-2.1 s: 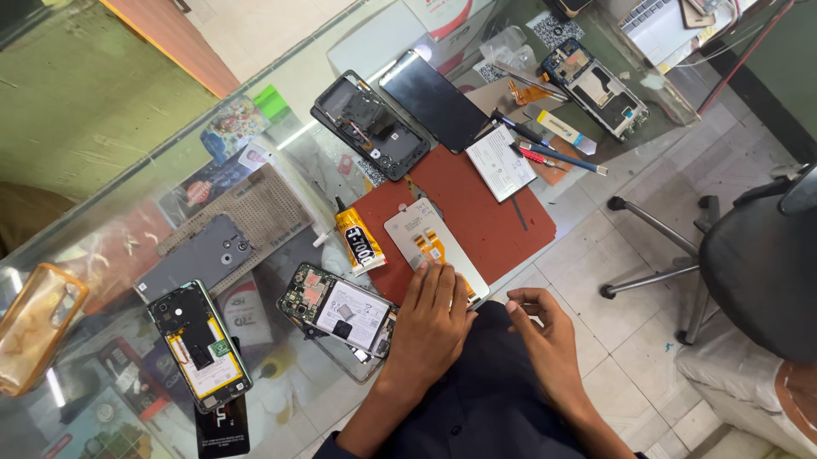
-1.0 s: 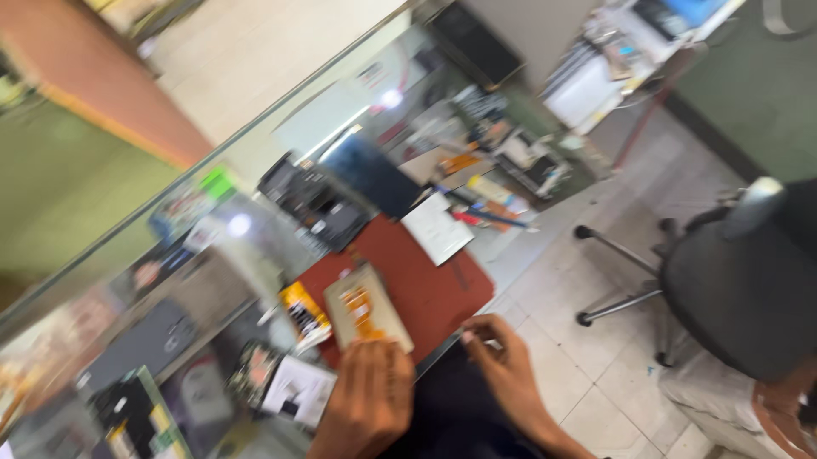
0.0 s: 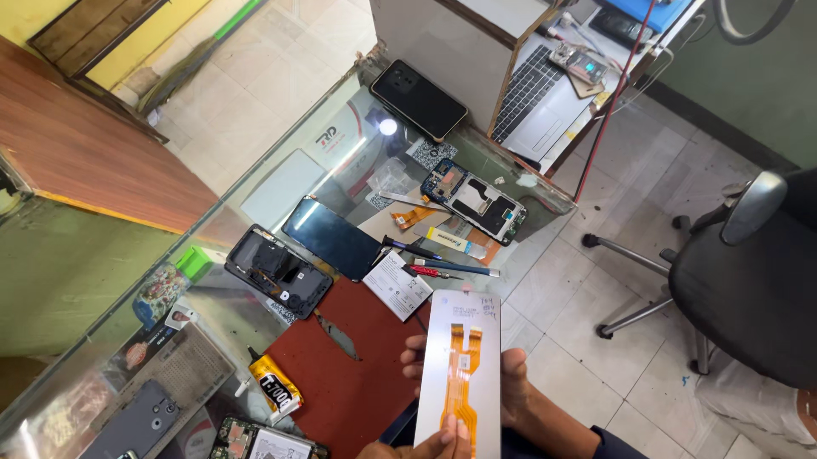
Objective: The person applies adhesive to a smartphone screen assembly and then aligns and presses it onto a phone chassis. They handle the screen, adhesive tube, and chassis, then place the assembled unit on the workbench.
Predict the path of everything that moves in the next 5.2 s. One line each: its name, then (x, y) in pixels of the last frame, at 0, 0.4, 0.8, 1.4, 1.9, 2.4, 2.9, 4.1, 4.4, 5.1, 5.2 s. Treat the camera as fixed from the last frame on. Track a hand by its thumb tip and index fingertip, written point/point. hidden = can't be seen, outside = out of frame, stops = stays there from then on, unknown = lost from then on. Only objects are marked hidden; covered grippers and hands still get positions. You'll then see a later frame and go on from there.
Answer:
screen assembly with orange flex cable: (460, 372) (476, 358) (598, 283) (651, 268) (633, 263) (598, 272) (576, 274) (370, 328) (348, 344) (339, 359) (339, 356)
blue-edged phone chassis with silver plate: (475, 201) (475, 201) (475, 201) (473, 176) (457, 165) (424, 184) (379, 236) (332, 374) (324, 379) (339, 374) (343, 373)
right hand: (524, 352)/(413, 344) (542, 348)/(436, 331) (656, 304)/(558, 258) (715, 279)/(612, 245) (687, 268)/(597, 240) (644, 275)/(568, 247) (617, 275)/(545, 250) (393, 379)/(358, 306) (370, 396)/(334, 321) (354, 416)/(324, 336) (353, 411)/(325, 332)

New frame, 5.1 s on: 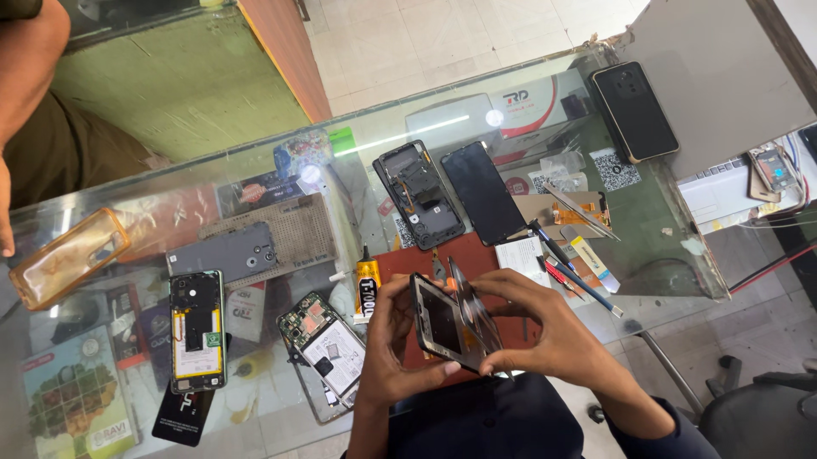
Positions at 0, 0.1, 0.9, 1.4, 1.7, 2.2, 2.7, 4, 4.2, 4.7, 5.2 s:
blue-edged phone chassis with silver plate: (446, 324) (449, 325) (452, 325) (452, 326) (451, 326) (452, 324) (461, 335) (451, 334) stops
left hand: (454, 367)/(422, 281) (458, 369)/(425, 281) (461, 364)/(426, 280) (461, 363)/(428, 280) (461, 364)/(429, 280) (471, 370)/(438, 281) (477, 377)/(449, 287) (467, 374)/(435, 284) stops

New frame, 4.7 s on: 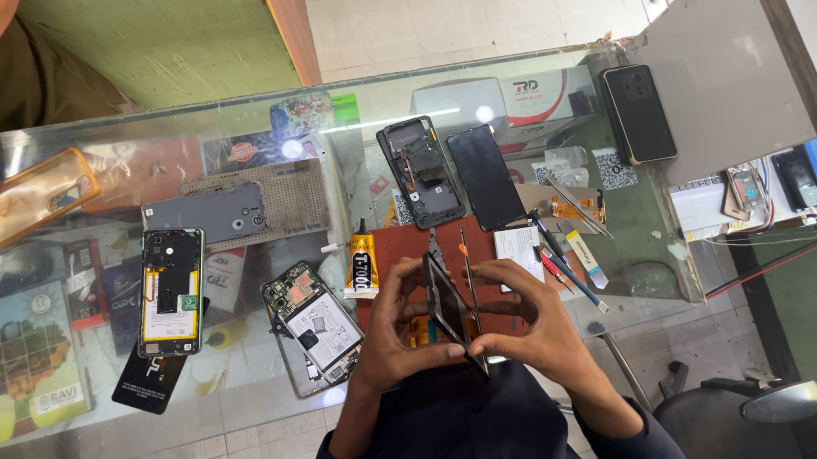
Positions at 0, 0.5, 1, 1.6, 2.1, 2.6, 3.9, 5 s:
screen assembly with orange flex cable: (471, 291) (466, 307) (466, 314) (501, 294) (566, 289) (551, 285) (519, 287) (544, 279)
blue-edged phone chassis with silver plate: (451, 312) (447, 311) (447, 317) (435, 317) (415, 310) (429, 302) stops
left hand: (459, 350)/(433, 264) (460, 348)/(437, 260) (456, 352)/(435, 264) (439, 351)/(420, 262) (438, 312)/(389, 260) (488, 322)/(474, 292) (508, 346)/(507, 336) (456, 314)/(432, 280)
right hand: (469, 353)/(469, 271) (461, 363)/(459, 275) (461, 368)/(458, 282) (507, 346)/(491, 272) (624, 301)/(531, 251) (612, 295)/(520, 252) (567, 290)/(482, 266) (584, 287)/(519, 249)

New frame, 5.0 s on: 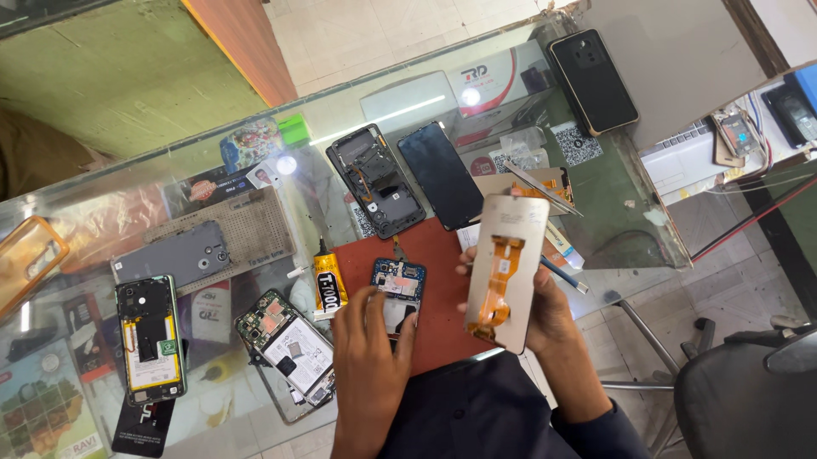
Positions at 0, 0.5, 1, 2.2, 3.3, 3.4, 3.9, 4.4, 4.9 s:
screen assembly with orange flex cable: (506, 272) (516, 278) (541, 243) (498, 226) (493, 254) (492, 256) (483, 263) (454, 284) (443, 289)
blue-edged phone chassis with silver plate: (392, 312) (391, 308) (346, 316) (349, 313) (347, 329) (346, 331) (365, 335) (379, 330) (385, 332)
left hand: (422, 321)/(393, 290) (422, 321)/(399, 274) (340, 339)/(315, 272) (360, 350)/(285, 302) (352, 368)/(285, 303) (350, 370)/(286, 302) (380, 376)/(311, 303) (395, 367)/(326, 303) (400, 369)/(332, 300)
right hand: (542, 275)/(480, 242) (545, 302)/(497, 250) (571, 261)/(510, 218) (505, 255)/(482, 206) (500, 306)/(479, 220) (500, 312)/(480, 220) (484, 321)/(468, 232) (451, 339)/(440, 247) (442, 347)/(430, 256)

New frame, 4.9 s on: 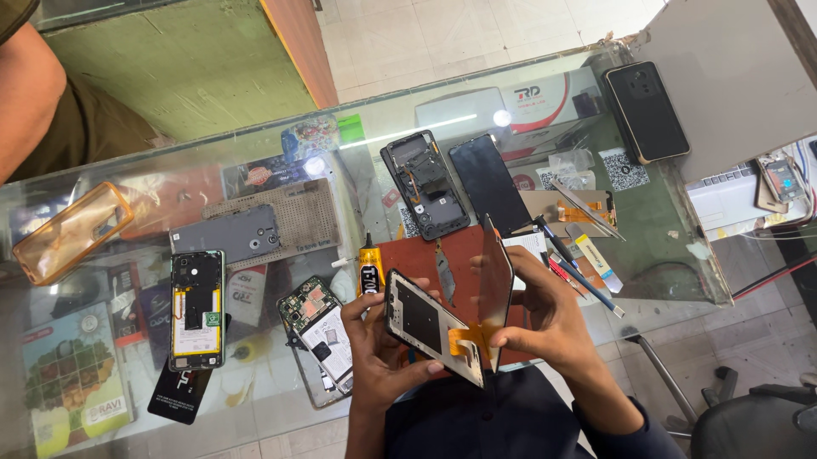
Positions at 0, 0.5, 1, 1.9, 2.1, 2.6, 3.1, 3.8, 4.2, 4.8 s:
screen assembly with orange flex cable: (495, 292) (484, 301) (485, 304) (479, 303) (480, 302) (485, 299) (479, 303) (481, 303) (479, 300) (472, 303)
blue-edged phone chassis with silver plate: (433, 328) (429, 327) (428, 328) (425, 326) (423, 325) (411, 320) (401, 318) (407, 322) (421, 323) (426, 321)
left hand: (443, 366)/(383, 291) (438, 362)/(376, 290) (439, 362)/(376, 292) (434, 357)/(372, 291) (428, 353)/(366, 290) (418, 347)/(357, 286) (406, 345)/(342, 287) (412, 348)/(352, 287) (427, 351)/(371, 287) (436, 356)/(381, 287)
right hand: (491, 347)/(482, 260) (480, 356)/(470, 270) (479, 359)/(470, 268) (469, 365)/(463, 271) (471, 362)/(465, 269) (475, 357)/(469, 267) (471, 362)/(465, 272) (472, 361)/(467, 271) (470, 356)/(467, 267) (462, 364)/(461, 268)

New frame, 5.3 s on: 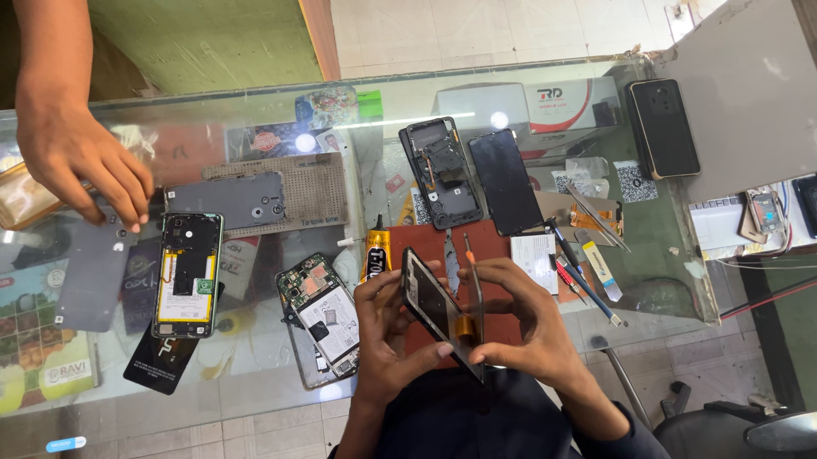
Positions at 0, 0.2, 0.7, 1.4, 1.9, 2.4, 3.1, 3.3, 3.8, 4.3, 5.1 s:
screen assembly with orange flex cable: (474, 302) (469, 304) (461, 300) (461, 306) (467, 308) (471, 312) (470, 316) (463, 315) (473, 325) (504, 325) (466, 327)
blue-edged phone chassis with silver plate: (439, 312) (437, 313) (438, 312) (441, 303) (445, 303) (452, 308) (438, 320) (441, 308) (461, 324) (483, 328) (454, 323)
left hand: (450, 347)/(399, 270) (447, 346)/(396, 271) (449, 346)/(397, 271) (460, 338)/(412, 262) (463, 329)/(422, 256) (469, 322)/(429, 253) (447, 354)/(412, 261) (457, 348)/(418, 261) (469, 346)/(437, 271) (460, 367)/(460, 358) (469, 348)/(440, 270)
right hand: (470, 361)/(466, 271) (466, 364)/(461, 274) (463, 365)/(460, 279) (464, 361)/(456, 283) (468, 344)/(456, 286) (473, 344)/(456, 289) (470, 357)/(458, 291) (464, 354)/(456, 288) (476, 353)/(457, 298) (510, 353)/(473, 300) (465, 364)/(453, 291)

